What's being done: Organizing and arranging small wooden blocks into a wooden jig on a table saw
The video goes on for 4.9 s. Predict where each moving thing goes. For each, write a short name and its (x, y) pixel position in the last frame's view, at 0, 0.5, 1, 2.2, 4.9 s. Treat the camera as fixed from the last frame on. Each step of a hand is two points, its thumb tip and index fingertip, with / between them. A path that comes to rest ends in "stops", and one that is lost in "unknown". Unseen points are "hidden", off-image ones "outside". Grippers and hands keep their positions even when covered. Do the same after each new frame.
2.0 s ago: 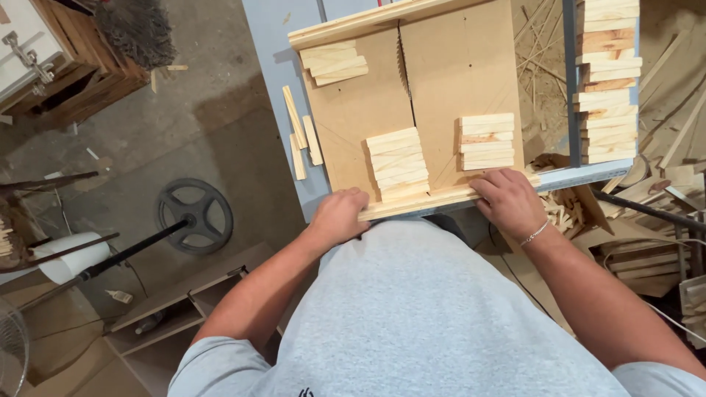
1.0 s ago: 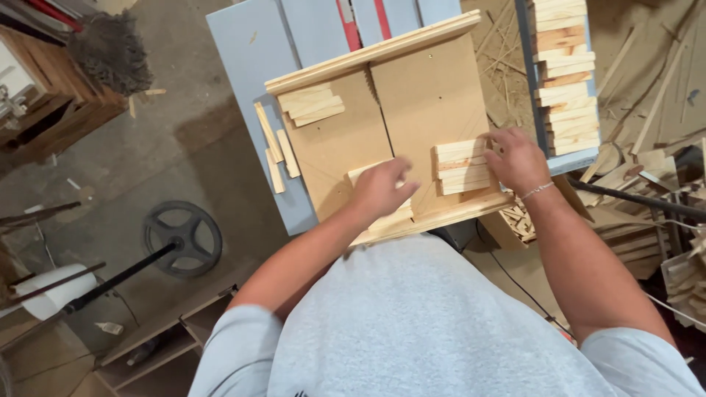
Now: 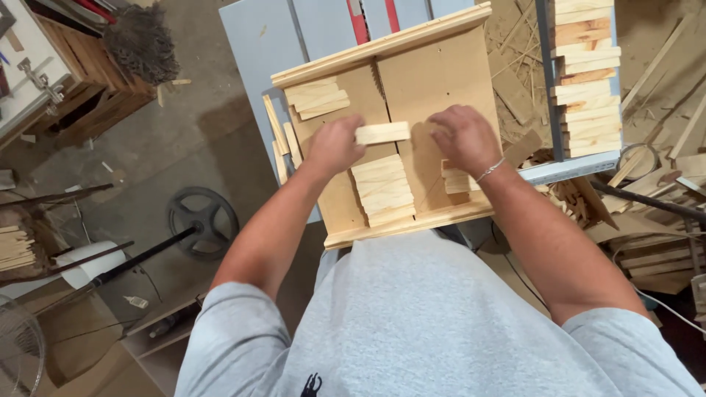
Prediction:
small pine block: (382, 133) (362, 151) (364, 150) (368, 134) (368, 134)
left hand: (363, 150)/(361, 130) (348, 166)/(351, 147) (340, 160)/(350, 147) (317, 250)/(310, 252) outside
right hand: (434, 134)/(430, 123) (400, 143)/(393, 139) (401, 144)/(396, 142) (442, 219)/(443, 208) unknown

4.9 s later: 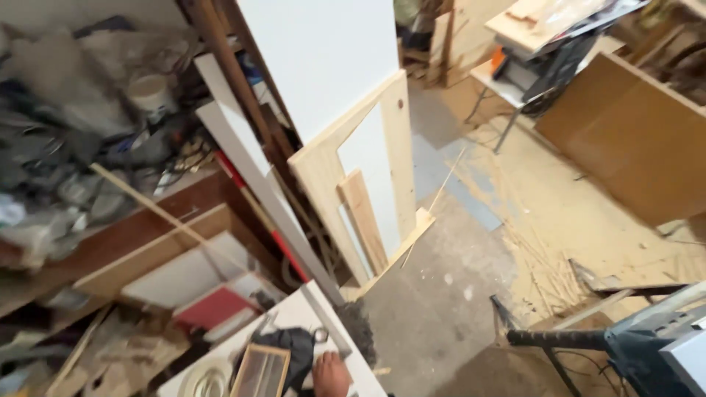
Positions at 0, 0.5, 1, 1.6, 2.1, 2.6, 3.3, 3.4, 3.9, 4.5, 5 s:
metal try square: (328, 323) (408, 326) (545, 332) outside outside outside outside outside outside outside outside

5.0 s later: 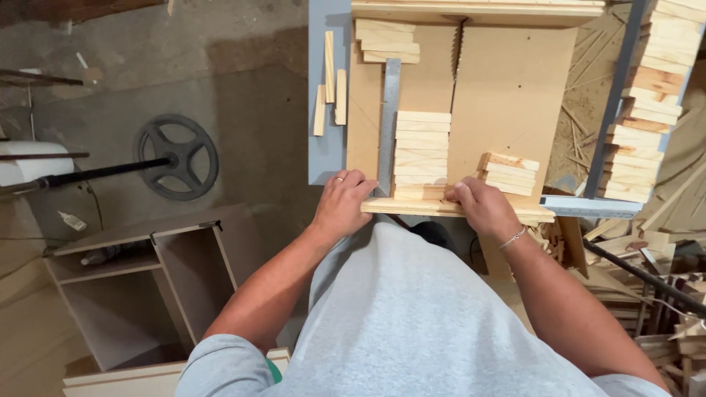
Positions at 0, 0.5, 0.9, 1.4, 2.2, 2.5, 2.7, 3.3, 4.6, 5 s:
small pine block: (420, 187) (420, 187) (420, 187) (420, 187) (420, 187) (420, 187) (420, 187) (420, 187) (412, 189) (444, 191)
right hand: (452, 186)/(449, 197) (451, 184)/(448, 198) (453, 179)/(448, 192) (457, 165)/(448, 175) (472, 147)/(460, 158) (463, 135)/(452, 146) (467, 130)/(457, 137) (433, 141)/(431, 114) (406, 191)/(395, 190) (455, 161)/(442, 149)

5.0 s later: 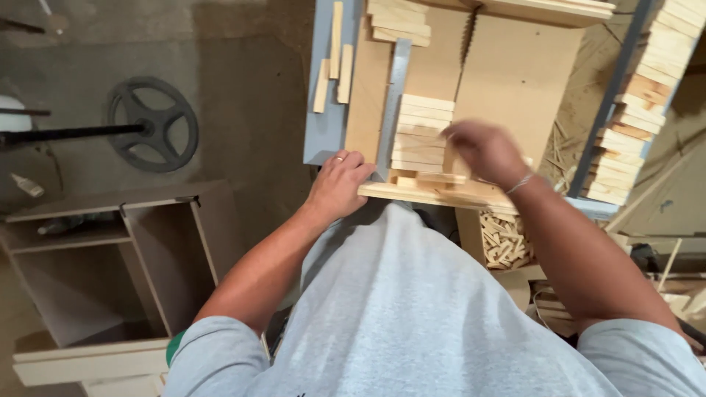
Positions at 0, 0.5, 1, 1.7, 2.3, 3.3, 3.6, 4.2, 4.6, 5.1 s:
small pine block: (441, 179) (441, 176) (455, 165) (435, 174) (422, 164) (429, 156) (433, 155) (430, 161) (423, 166) (423, 164)
left hand: (362, 193)/(371, 173) (360, 192)/(371, 172) (376, 205)/(379, 166) (420, 177)/(414, 169) (393, 168)/(389, 171) (405, 167)/(400, 156) (403, 161)/(405, 153) (402, 165)/(406, 165) (397, 172)/(397, 167) (396, 171)/(399, 160)
right hand: (455, 149)/(444, 136) (454, 186)/(463, 173) (469, 180)/(468, 172) (454, 174)/(454, 167) (441, 166)/(448, 163) (449, 172)/(453, 169) (443, 178)/(447, 178) (443, 177)/(448, 169) (442, 173)/(446, 169) (444, 165)/(448, 161)

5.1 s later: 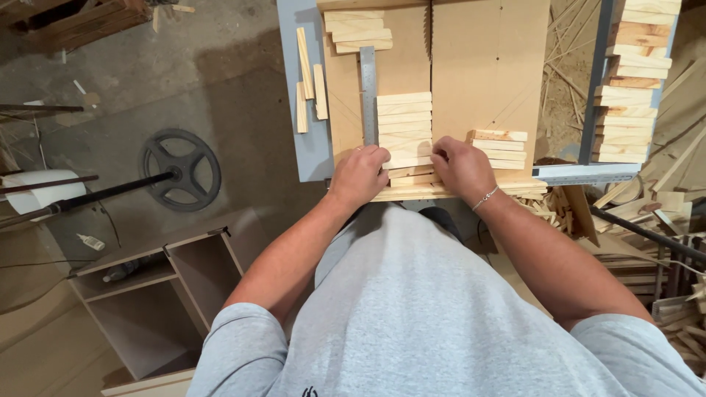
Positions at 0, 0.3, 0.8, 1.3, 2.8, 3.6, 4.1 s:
left hand: (385, 174)/(385, 163) (373, 169)/(371, 163) (378, 206)/(361, 182) (367, 200)/(362, 183) stops
right hand: (431, 160)/(435, 155) (435, 166)/(436, 164) (435, 173)/(431, 176) (439, 152)/(430, 150) (396, 172)/(391, 109) (393, 160)/(382, 116) (437, 78)/(427, 57)

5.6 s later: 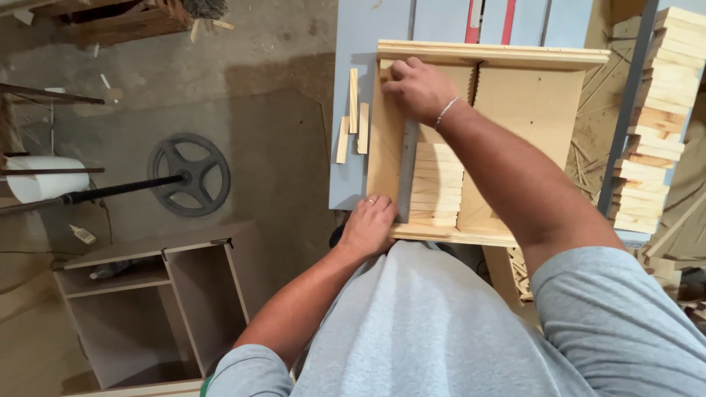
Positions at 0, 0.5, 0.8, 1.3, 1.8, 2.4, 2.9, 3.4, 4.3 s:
small pine block: hidden (416, 93) (420, 87) (422, 92) (450, 135) stops
small pine block: hidden hidden (420, 81) (422, 84) (452, 127) (448, 129) (439, 128) (444, 128) (447, 129)
right hand: (395, 96)/(386, 91) (411, 94)/(405, 86) (419, 121)/(416, 77) (445, 96)/(433, 79) (462, 144)/(453, 124) (488, 125)/(477, 117) (449, 133)/(442, 119) (453, 114)/(439, 113) (489, 112)/(480, 100)

